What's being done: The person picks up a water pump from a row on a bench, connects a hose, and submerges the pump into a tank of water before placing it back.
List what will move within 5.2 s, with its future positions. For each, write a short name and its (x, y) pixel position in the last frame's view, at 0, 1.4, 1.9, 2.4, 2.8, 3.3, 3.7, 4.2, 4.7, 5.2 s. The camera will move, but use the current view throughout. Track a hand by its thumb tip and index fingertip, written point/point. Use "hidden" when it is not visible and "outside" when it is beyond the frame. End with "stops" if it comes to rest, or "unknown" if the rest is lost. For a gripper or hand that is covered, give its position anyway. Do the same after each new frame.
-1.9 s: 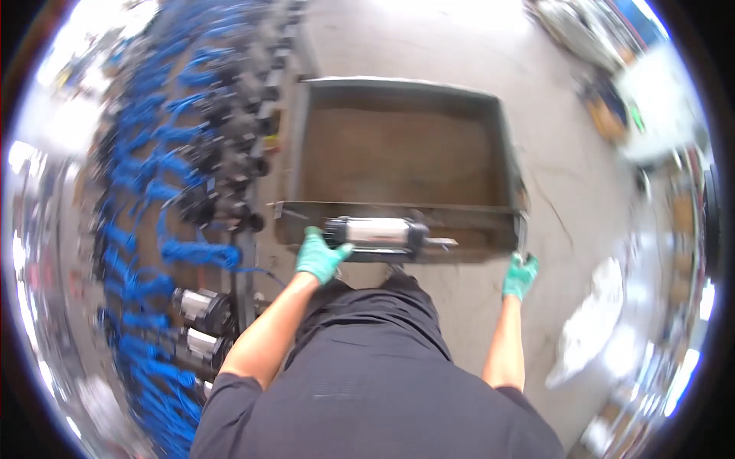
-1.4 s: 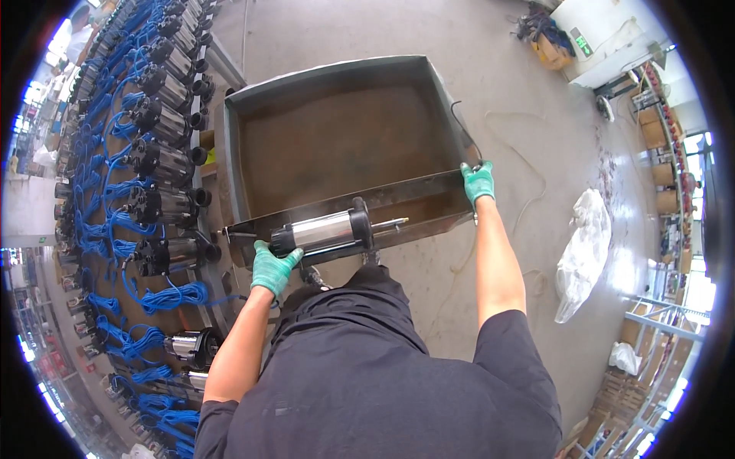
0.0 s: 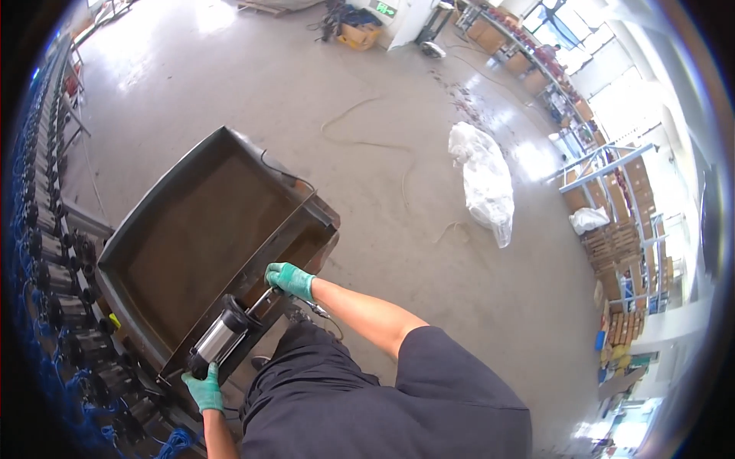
steel and black water pump with blue cable: (218, 336) (230, 330) (230, 328) (231, 328) (230, 329) (226, 331) (225, 332) (225, 334) stops
metal tube fitting with T-handle: (171, 375) (170, 379) (174, 370) (173, 395) (177, 394) (185, 386) (182, 388) stops
air hose with metal nozzle: (310, 304) (327, 226) stops
left hand: (212, 363)/(192, 365) (170, 382)/(160, 379) (167, 363)/(168, 366) (177, 380)/(179, 379) (180, 378)/(188, 377) (204, 379)/(197, 370) (200, 377)/(188, 362) (201, 383)/(196, 366) (196, 379)/(191, 361) (192, 367)/(202, 378)
right hand: (270, 278)/(267, 283) (251, 263)/(248, 248) (225, 292)/(223, 285) stops

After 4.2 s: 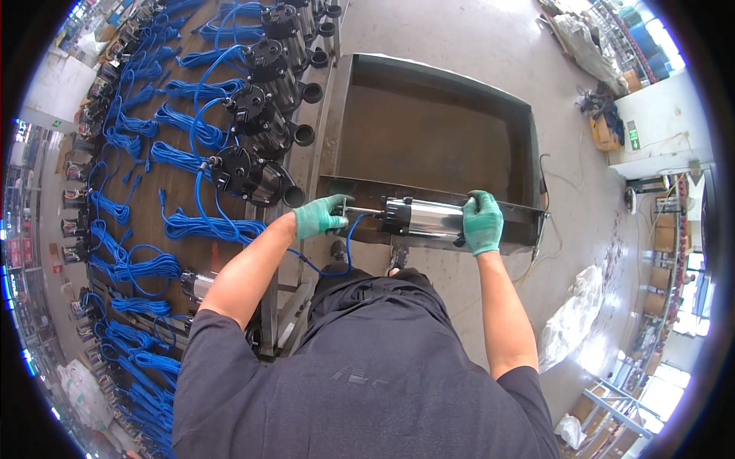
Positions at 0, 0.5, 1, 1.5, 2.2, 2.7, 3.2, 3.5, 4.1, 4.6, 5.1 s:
air hose with metal nozzle: (540, 238) (540, 238) (540, 238) (540, 238) (540, 238) (540, 238) (540, 238) (540, 238) (535, 241) (465, 223) (322, 255)
left hand: (351, 222)/(355, 205) (346, 213)/(350, 197) (354, 203)/(340, 217) (347, 214)/(344, 204) (349, 205)/(345, 215) (344, 211)/(344, 203) (345, 193)/(343, 199) (340, 205)/(339, 194) (314, 209)/(308, 192) (453, 223)/(440, 195) (288, 194)/(298, 208)
right hand: (473, 198)/(473, 194) (471, 200)/(472, 196) (466, 200)/(467, 194) (466, 199)/(467, 195) (468, 198)/(469, 195) (465, 196)/(465, 193) (464, 196)/(466, 194) (462, 195)/(464, 194) (531, 248)/(538, 253) (453, 256)/(456, 240) (467, 218)/(470, 208)

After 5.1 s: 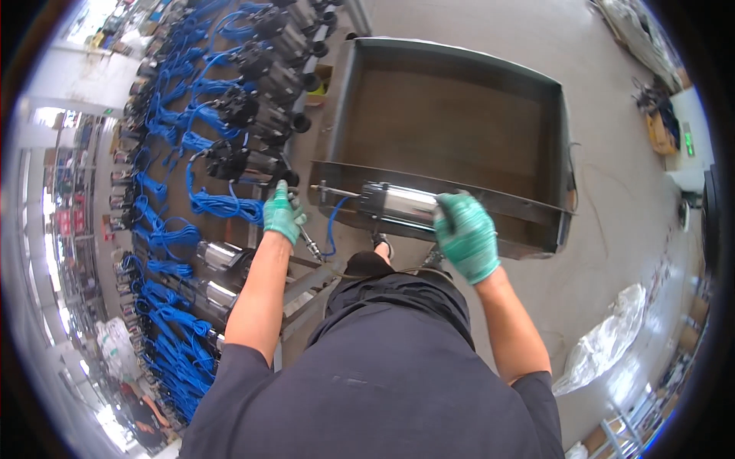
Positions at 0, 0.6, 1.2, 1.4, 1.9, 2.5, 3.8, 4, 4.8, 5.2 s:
steel and black water pump with blue cable: (410, 205) (411, 207) (410, 207) (410, 208) (409, 209) (409, 209) (473, 152) (459, 153) (436, 144) (436, 144)
metal tube fitting with T-handle: (336, 192) (336, 192) (336, 192) (336, 192) (336, 192) (336, 192) (407, 139) (400, 144) (382, 135) (382, 135)
air hose with metal nozzle: (304, 235) (298, 220) (295, 221) (301, 222) (449, 233) (560, 244) (567, 218) stops
left hand: (282, 178)/(291, 191) (316, 171)/(318, 185) (321, 175)/(322, 190) (319, 172)/(321, 185) (435, 170)/(451, 173) (334, 224)/(325, 218) (362, 154)/(365, 151) (368, 149)/(366, 148) (363, 144)/(356, 151) (360, 143)/(352, 151)
right hand: (440, 209)/(442, 199) (441, 195)/(442, 191) (440, 195)/(441, 186) (439, 199)/(440, 189) (442, 266)/(453, 241) (549, 258)/(551, 259) (505, 149)/(507, 142) (487, 149)/(490, 142) (494, 153)/(495, 142) (542, 174)/(544, 177)

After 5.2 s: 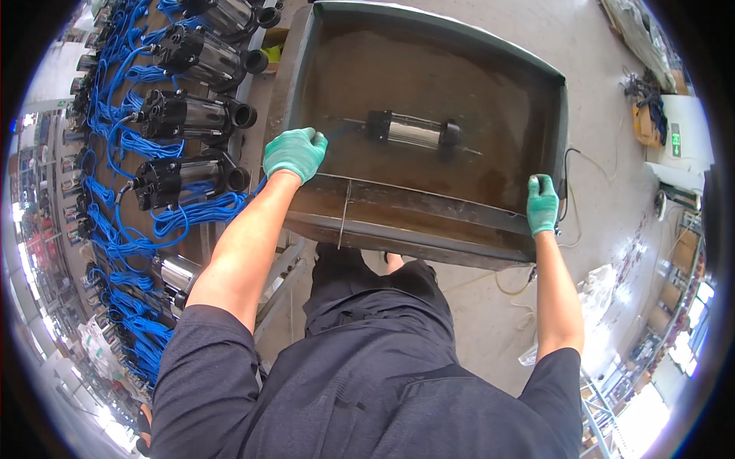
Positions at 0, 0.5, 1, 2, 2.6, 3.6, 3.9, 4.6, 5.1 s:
steel and black water pump with blue cable: (413, 132) (413, 132) (413, 132) (413, 132) (413, 132) (413, 132) (428, 135) (414, 137) (407, 141)
left hand: (320, 134)/(311, 143) (316, 132)/(308, 141) (315, 132)/(305, 141) (314, 133)/(304, 139) (314, 133)/(303, 139) (371, 127)/(372, 118) (448, 130)/(441, 130) (415, 136)/(407, 131) (404, 136)/(395, 133)

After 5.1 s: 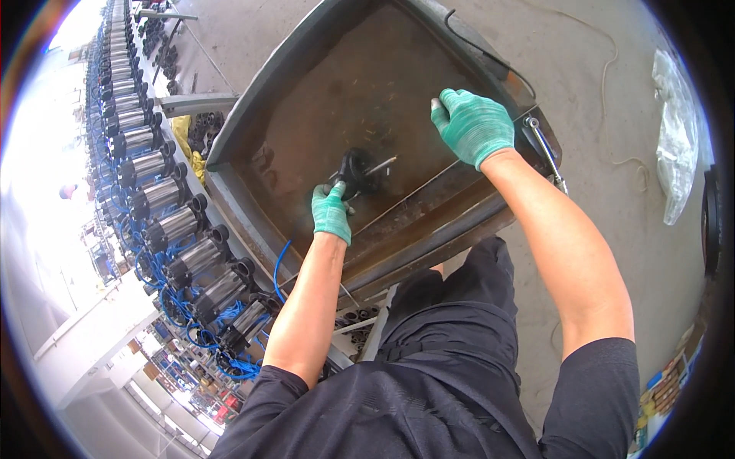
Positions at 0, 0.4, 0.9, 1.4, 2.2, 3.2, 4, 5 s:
steel and black water pump with blue cable: (351, 176) (351, 177) (352, 177) (352, 177) (308, 219) (389, 232) (374, 256) (369, 257)
metal tube fitting with T-handle: hidden hidden hidden hidden (256, 260) (323, 274) (336, 267) (328, 273)
left hand: (341, 180)/(333, 185) (341, 180)/(333, 187) (342, 180)/(334, 186) (342, 179)/(334, 185) (300, 236)/(292, 254) (353, 276)/(337, 266) (313, 265)/(328, 272) (321, 287)/(320, 274)

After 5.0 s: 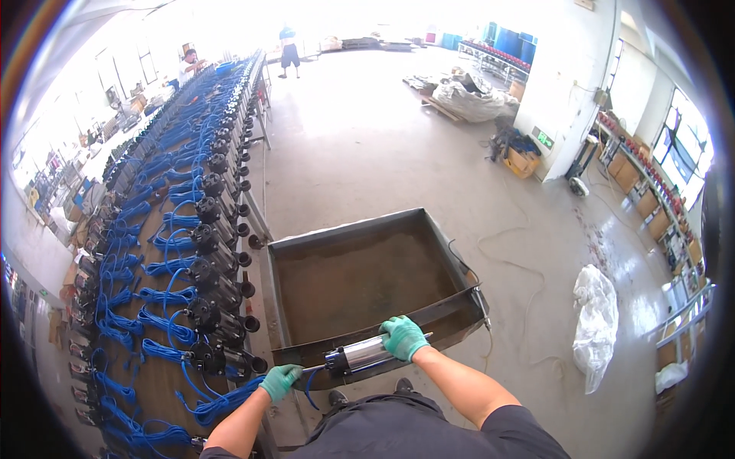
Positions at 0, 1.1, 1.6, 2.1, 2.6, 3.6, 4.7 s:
metal tube fitting with T-handle: (311, 368) (309, 368) (310, 372) (296, 355) stops
left hand: (305, 373)/(302, 367) (296, 361)/(302, 364) (295, 365)/(297, 366) (285, 356)/(285, 357) (346, 372)/(327, 354) (352, 371)/(334, 360) (355, 372)/(338, 357)
right hand: (385, 333)/(383, 331) (383, 333)/(382, 331) (387, 335)/(386, 334) (393, 332)/(389, 329) (421, 328)/(427, 324) (420, 323)/(417, 330) (430, 315)/(425, 331)

